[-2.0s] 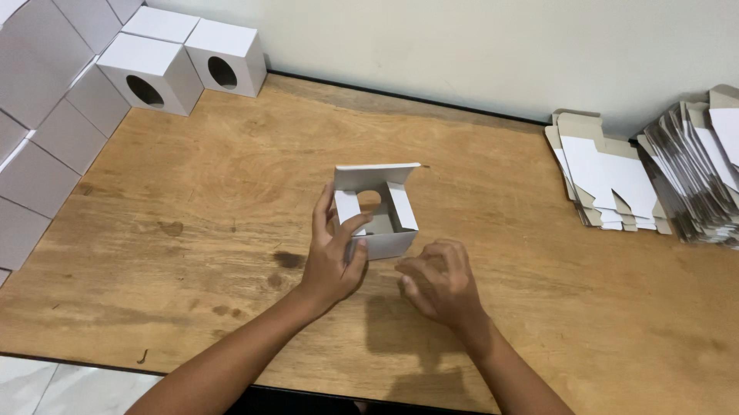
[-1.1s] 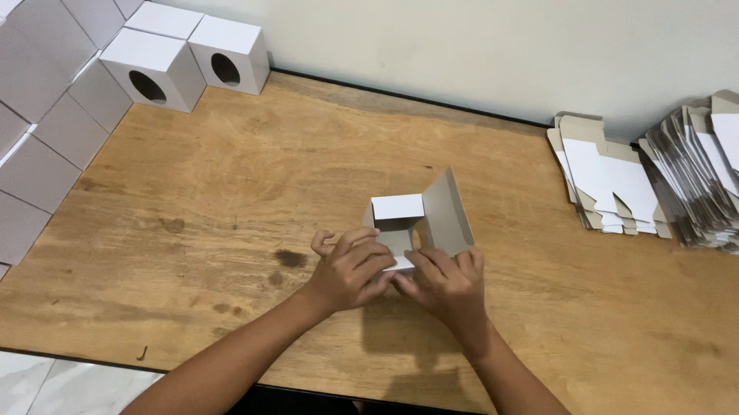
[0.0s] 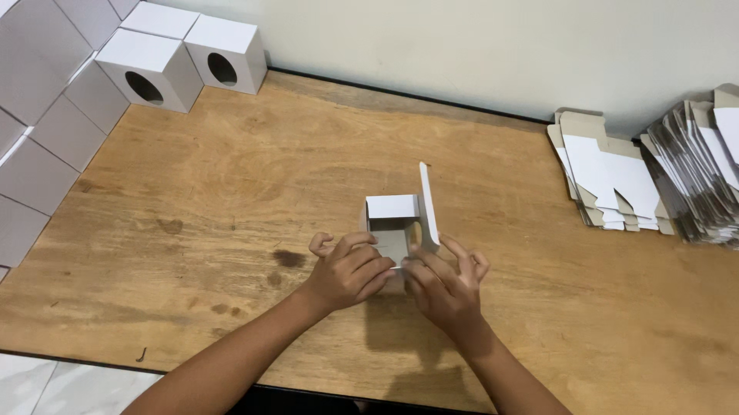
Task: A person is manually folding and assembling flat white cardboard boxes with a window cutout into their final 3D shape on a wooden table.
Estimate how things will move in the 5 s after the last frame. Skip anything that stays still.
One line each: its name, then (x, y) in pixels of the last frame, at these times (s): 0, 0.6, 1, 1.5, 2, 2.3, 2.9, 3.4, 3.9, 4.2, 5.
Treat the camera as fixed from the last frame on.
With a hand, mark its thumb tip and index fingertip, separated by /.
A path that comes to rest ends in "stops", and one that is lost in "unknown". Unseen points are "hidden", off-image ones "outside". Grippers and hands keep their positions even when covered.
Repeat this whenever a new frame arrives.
white cardboard box with oval window: (400, 231) (394, 276) (398, 276) (396, 275) (402, 248) (403, 238) stops
left hand: (393, 271)/(391, 263) (351, 262)/(361, 207) (379, 255)/(383, 242) (388, 264)/(386, 263) (376, 247)/(372, 244) (381, 243)/(379, 240) (384, 250)/(377, 243) (385, 249)/(380, 246) (383, 253)/(378, 249) (384, 254)/(379, 249) (389, 258)/(394, 251)
right hand: (406, 266)/(404, 265) (434, 256)/(440, 263) (426, 274)/(429, 254) (416, 272)/(426, 263) (424, 257)/(427, 251) (430, 247)/(429, 244) (421, 251)/(426, 244) (419, 253)/(423, 249) (427, 255)/(422, 254) (434, 254)/(427, 255) (422, 260)/(422, 258)

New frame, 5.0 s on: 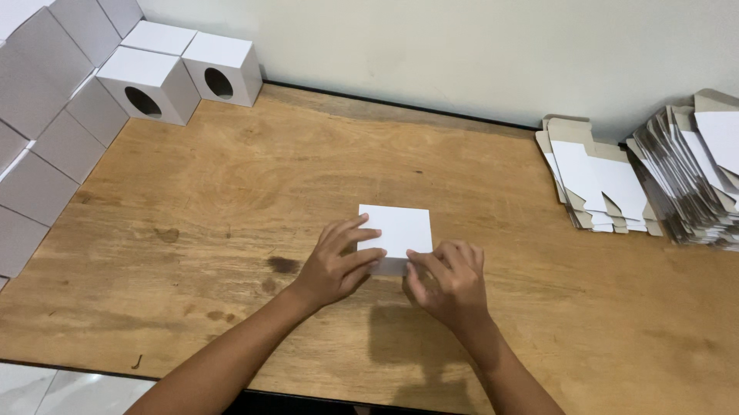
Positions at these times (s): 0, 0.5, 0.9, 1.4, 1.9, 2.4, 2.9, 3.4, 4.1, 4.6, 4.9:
white cardboard box with oval window: (394, 239) (384, 249) (400, 255) (390, 242) (362, 240) (236, 132) (209, 97) (198, 94) (200, 91) (202, 97) (219, 101)
left hand: (380, 262)/(385, 255) (347, 292)/(352, 201) (362, 271)/(366, 233) (366, 251)/(357, 205) (329, 226)/(319, 195) (217, 127)/(199, 107) (193, 113)/(165, 87) (184, 111)/(162, 83) (190, 106)/(167, 80) (186, 101)/(164, 85) (141, 124)/(69, 93)
right hand: (412, 263)/(412, 261) (418, 278)/(441, 229) (422, 271)/(449, 219) (401, 260)/(431, 213) (372, 246)/(398, 197) (252, 151)/(275, 101) (223, 122)/(236, 79) (211, 123)/(225, 75) (209, 115)/(224, 68) (222, 135)/(227, 79) (242, 161)/(228, 105)

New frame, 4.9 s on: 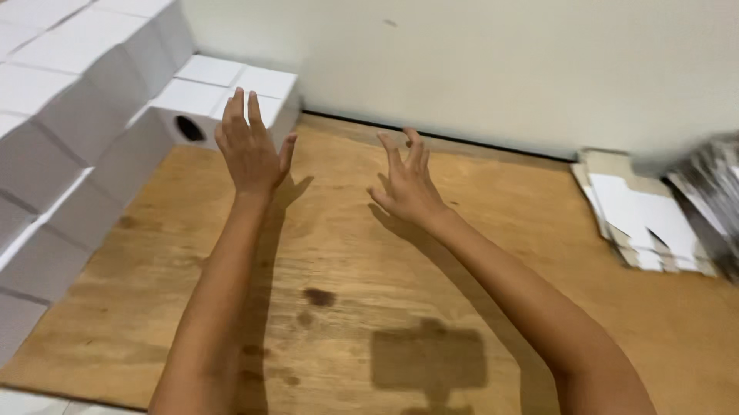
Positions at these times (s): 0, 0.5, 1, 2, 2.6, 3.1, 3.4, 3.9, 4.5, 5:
white cardboard box blank with oval window: (639, 212) (639, 212) (525, 189) outside outside (723, 409) (708, 367) (736, 381) outside outside
left hand: (298, 133)/(253, 93) (432, 192)/(414, 161) (490, 203)/(471, 192) (488, 236)/(511, 220) (518, 359)/(521, 328) (529, 341)/(529, 330) (536, 345)/(543, 331) (535, 339)/(533, 327) (538, 354)/(559, 342) (530, 337)/(513, 338)
right hand: (370, 188)/(378, 134) (433, 201)/(458, 156) (504, 196)/(530, 190) (582, 236)/(589, 217) (611, 341)/(586, 321) (558, 368)/(594, 349) (595, 371)/(587, 371) (611, 383)/(606, 347) (604, 372)/(614, 362) (598, 378)/(592, 373)

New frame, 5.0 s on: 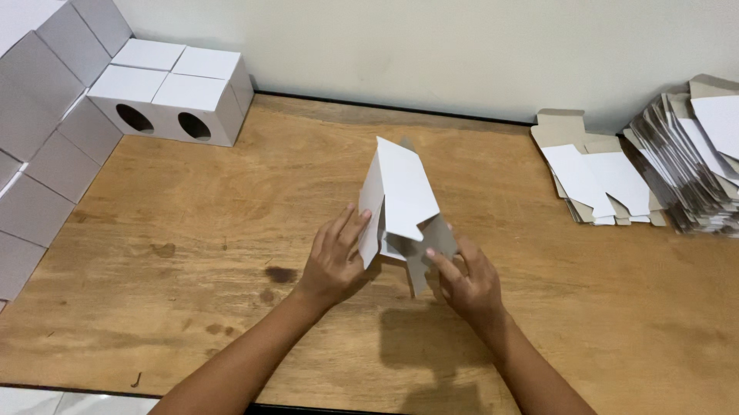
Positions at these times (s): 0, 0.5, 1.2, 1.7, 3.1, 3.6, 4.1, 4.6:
white cardboard box blank with oval window: (401, 207) (375, 202) (398, 217) (400, 217) (390, 218) (399, 228) (413, 221) (399, 227)
left hand: (375, 245)/(363, 251) (381, 251)/(381, 240) (394, 262)/(399, 261) (393, 264)/(401, 255) (396, 273)/(400, 265) (400, 284)/(391, 267) (393, 275)/(390, 280) (395, 267)/(396, 275)
right hand: (444, 257)/(429, 253) (403, 279)/(389, 282) (413, 262)/(402, 246) (410, 268)/(407, 251) (413, 265)/(413, 259) (417, 275)/(431, 251) (404, 277)/(430, 257) (402, 294)/(422, 252)

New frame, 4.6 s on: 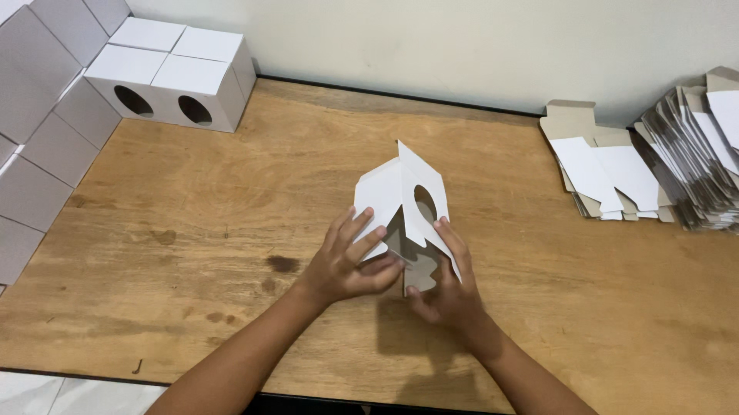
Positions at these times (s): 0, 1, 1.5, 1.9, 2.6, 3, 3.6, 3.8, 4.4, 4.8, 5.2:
white cardboard box blank with oval window: (404, 217) (402, 201) (402, 203) (410, 211) (393, 203) (404, 210) (410, 217) (417, 220) (425, 213) stops
left hand: (399, 257)/(400, 265) (376, 235)/(383, 217) (391, 243)/(399, 230) (398, 254)/(371, 217) (382, 250)/(375, 241) (387, 241)/(382, 223) (397, 256)/(394, 242) (398, 257)/(397, 245) (389, 258)/(387, 241) (382, 252)/(386, 239) (391, 257)/(395, 248)
right hand: (406, 285)/(428, 243) (414, 263)/(453, 246) (416, 267)/(422, 261) (413, 260)/(410, 246) (413, 254)/(408, 249) (423, 252)/(420, 242) (416, 253)/(413, 250) (418, 255)/(417, 253) (439, 242)/(435, 240) (433, 245)/(431, 243) (427, 247)/(427, 245)

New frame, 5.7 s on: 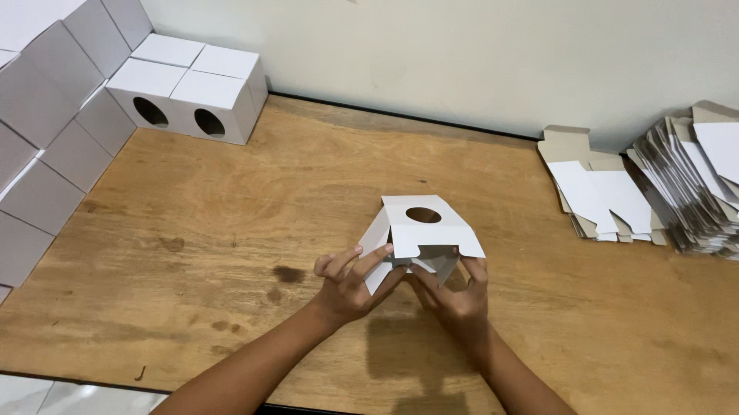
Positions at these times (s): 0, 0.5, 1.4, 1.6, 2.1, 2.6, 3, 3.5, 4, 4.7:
white cardboard box blank with oval window: (423, 234) (423, 233) (409, 225) (407, 220) (412, 232) (416, 234) (408, 235) (416, 228) (409, 217) (419, 220)
left hand: (395, 270)/(401, 267) (405, 277)/(411, 277) (397, 288)/(403, 245) (404, 290)/(398, 250) (399, 302)/(383, 230) (403, 304)/(391, 237) (390, 257)/(367, 227) (394, 259)/(392, 244) (390, 256)/(370, 241) (398, 260)/(414, 252)
right hand: (415, 265)/(415, 270) (417, 266)/(417, 268) (446, 258)/(436, 254) (428, 259)/(439, 236) (429, 296)/(436, 263) (430, 294)/(427, 280) (426, 301)/(435, 268) (433, 292)/(458, 240) (423, 284)/(431, 284) (424, 268)/(423, 262)

